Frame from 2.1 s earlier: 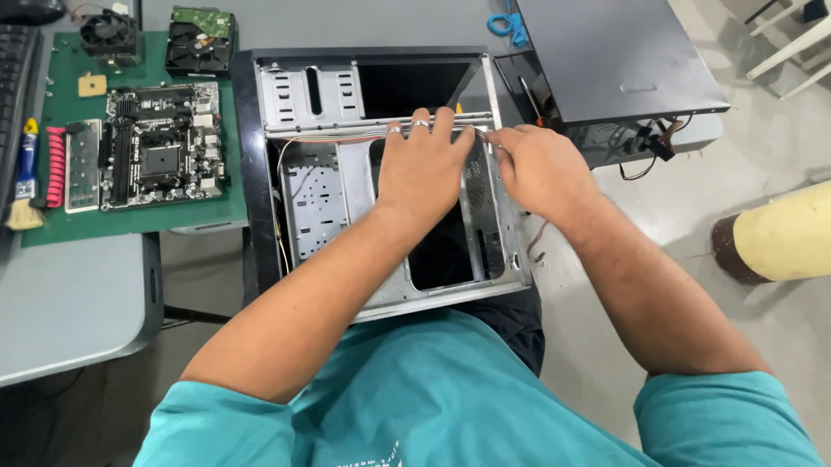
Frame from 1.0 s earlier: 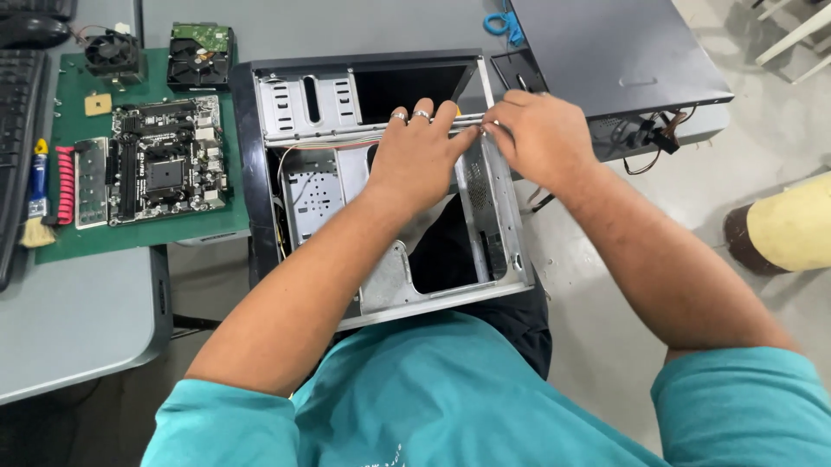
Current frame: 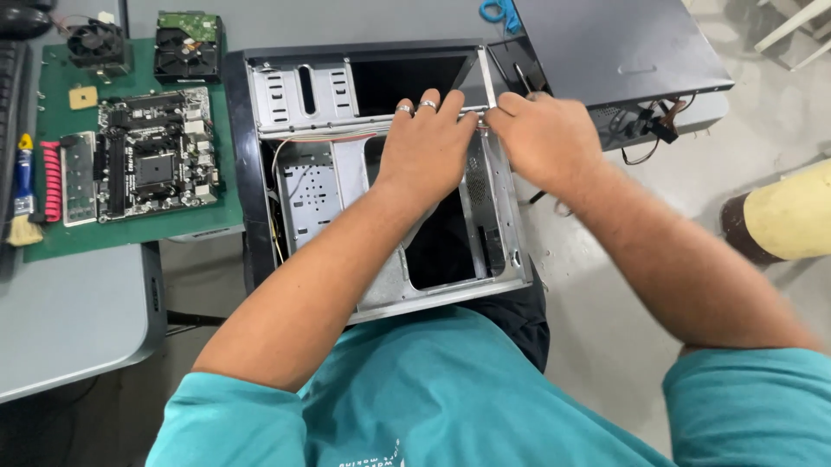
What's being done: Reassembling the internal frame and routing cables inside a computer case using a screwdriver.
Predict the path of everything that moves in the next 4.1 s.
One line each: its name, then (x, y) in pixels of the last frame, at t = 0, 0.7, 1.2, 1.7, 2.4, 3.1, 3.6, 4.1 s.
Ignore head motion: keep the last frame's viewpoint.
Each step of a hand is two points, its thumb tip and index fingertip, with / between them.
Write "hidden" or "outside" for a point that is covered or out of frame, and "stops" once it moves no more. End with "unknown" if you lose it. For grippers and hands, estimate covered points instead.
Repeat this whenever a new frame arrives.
multicolored wire bundle: (374, 132) (378, 133) (383, 133) (381, 133) (380, 135) (379, 132) (415, 124) (418, 126)
left hand: (451, 138)/(460, 127) (458, 124)/(466, 130) (451, 133)/(463, 136) (451, 134)/(465, 134) (454, 135)/(460, 141) (455, 131)/(456, 137) (371, 132)/(367, 140) (355, 150)/(366, 136)
right hand: (507, 128)/(502, 131) (496, 120)/(505, 123) (509, 137)/(506, 138) (508, 128)/(515, 141) (500, 157)/(498, 154) (508, 190)/(502, 177) (506, 208)/(502, 196) (511, 217)/(505, 203)

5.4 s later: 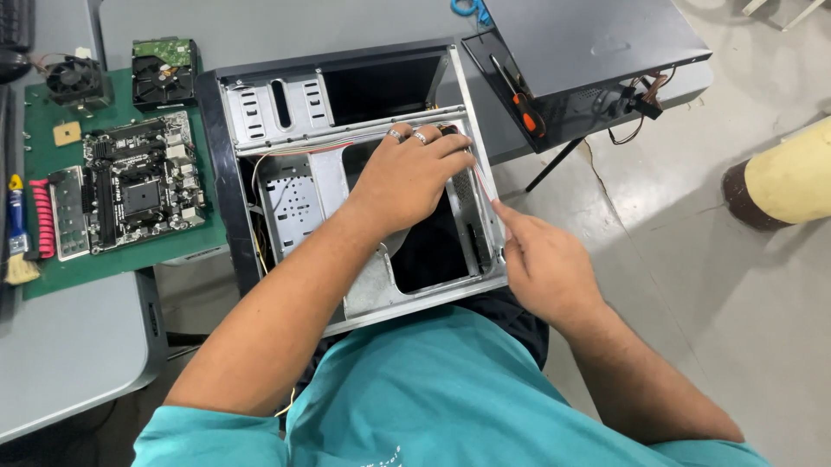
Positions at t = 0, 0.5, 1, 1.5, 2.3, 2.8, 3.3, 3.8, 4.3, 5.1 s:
multicolored wire bundle: (379, 137) (383, 136) (387, 135) (399, 134) stops
left hand: (441, 170)/(464, 163) (447, 171)/(462, 168) (451, 177)/(466, 176) (456, 185)/(477, 179) (463, 203)/(477, 203) (466, 218)/(474, 223) (469, 231)/(486, 231) (479, 231)/(491, 235) (460, 246)/(488, 240) (460, 267)/(464, 258)
right hand: (511, 238)/(494, 204) (500, 254)/(484, 227) (508, 255)/(488, 236) (502, 251)/(479, 242) (510, 262)/(496, 238) (517, 274)/(504, 250) (523, 294)/(496, 271) (520, 293)/(492, 269) (498, 286)/(485, 279) (486, 271)/(488, 270)

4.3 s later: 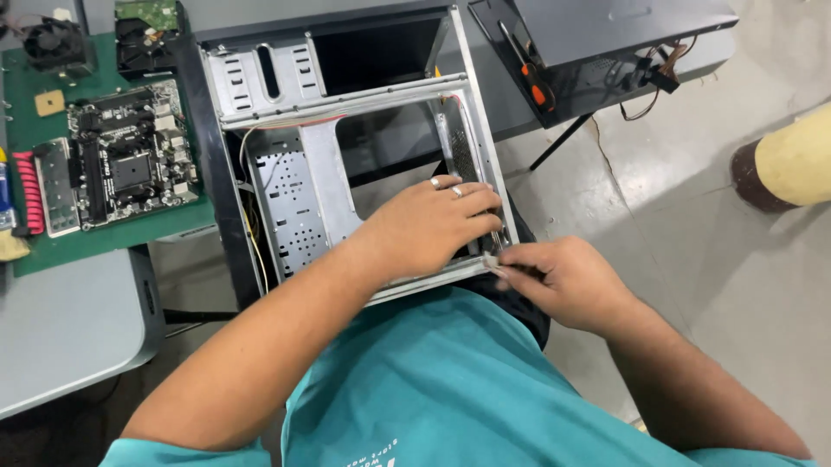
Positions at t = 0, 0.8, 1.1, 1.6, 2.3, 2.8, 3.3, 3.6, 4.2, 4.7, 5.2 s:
multicolored wire bundle: (400, 104) (400, 105) (398, 103) (404, 107) (405, 106) (396, 106) (390, 101) stops
yellow cable: (258, 259) (258, 259) (258, 259) (258, 259) (258, 259) (258, 259) (258, 259) (257, 346) (273, 287) (249, 375) (247, 348)
left hand: (465, 230)/(494, 224) (463, 252)/(468, 242) (475, 237)/(475, 224) (472, 257)/(474, 245) (476, 249)/(469, 230) (421, 274)/(409, 259) (282, 384)/(256, 334) (305, 359)/(297, 327) (345, 313)/(353, 289) (277, 244)/(277, 195) (221, 248)/(210, 213)
right hand: (503, 273)/(490, 265) (491, 256)/(493, 255) (503, 259)/(497, 253) (512, 267)/(498, 256) (495, 277)/(496, 252) (477, 278)/(484, 256) stops

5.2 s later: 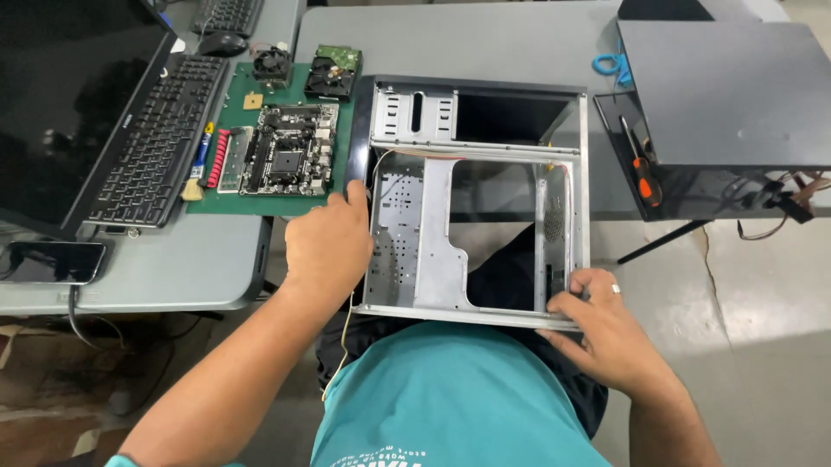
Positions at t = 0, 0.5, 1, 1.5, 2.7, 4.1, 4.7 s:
multicolored wire bundle: (509, 160) (501, 161) (453, 168) stops
yellow cable: (349, 311) (330, 340) (427, 289) (485, 230) (559, 207) (480, 213) (480, 220)
left hand: (346, 233)/(350, 204) (337, 261)/(357, 265) (444, 228)/(446, 233) (395, 199)/(392, 186) (366, 182)/(374, 185) (404, 162)/(410, 159) (408, 166)/(411, 162)
right hand: (544, 334)/(552, 322) (545, 334)/(550, 313) (505, 274)/(490, 243) (593, 278)/(592, 300) (784, 293)/(761, 289) (439, 126)/(437, 117) (429, 133)/(426, 126)

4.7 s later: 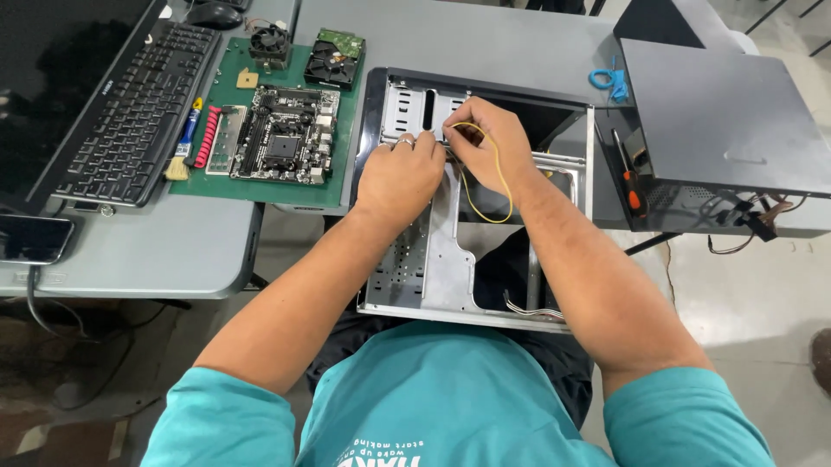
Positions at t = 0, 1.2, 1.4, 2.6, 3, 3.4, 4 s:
yellow cable: (496, 221) (483, 227) (493, 220) (494, 226) (485, 239) (459, 250) (475, 236)
right hand: (449, 130)/(447, 122) (442, 138)/(445, 133) (443, 140)/(443, 133) (455, 138)/(460, 143) (456, 152)/(468, 155) (464, 154)/(471, 156) (451, 155)/(461, 146)

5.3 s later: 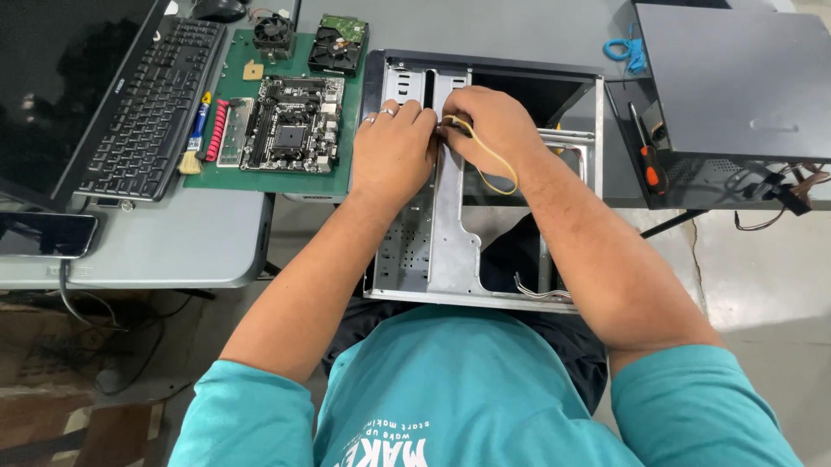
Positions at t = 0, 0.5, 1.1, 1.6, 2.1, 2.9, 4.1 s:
yellow cable: (508, 192) (492, 206) (496, 213) (496, 211) (494, 213) (491, 215) (486, 219)
left hand: (426, 135)/(421, 132) (427, 143)/(424, 128) (431, 143)/(441, 131) (440, 142)/(443, 136) (449, 132)/(451, 132) (445, 129)/(442, 137) (441, 146)/(448, 132)
right hand: (447, 130)/(451, 124) (457, 149)/(462, 139) (479, 151)/(477, 138) (482, 147)/(485, 133) (476, 154)/(487, 135) (476, 148)/(487, 138) (468, 147)/(476, 140)

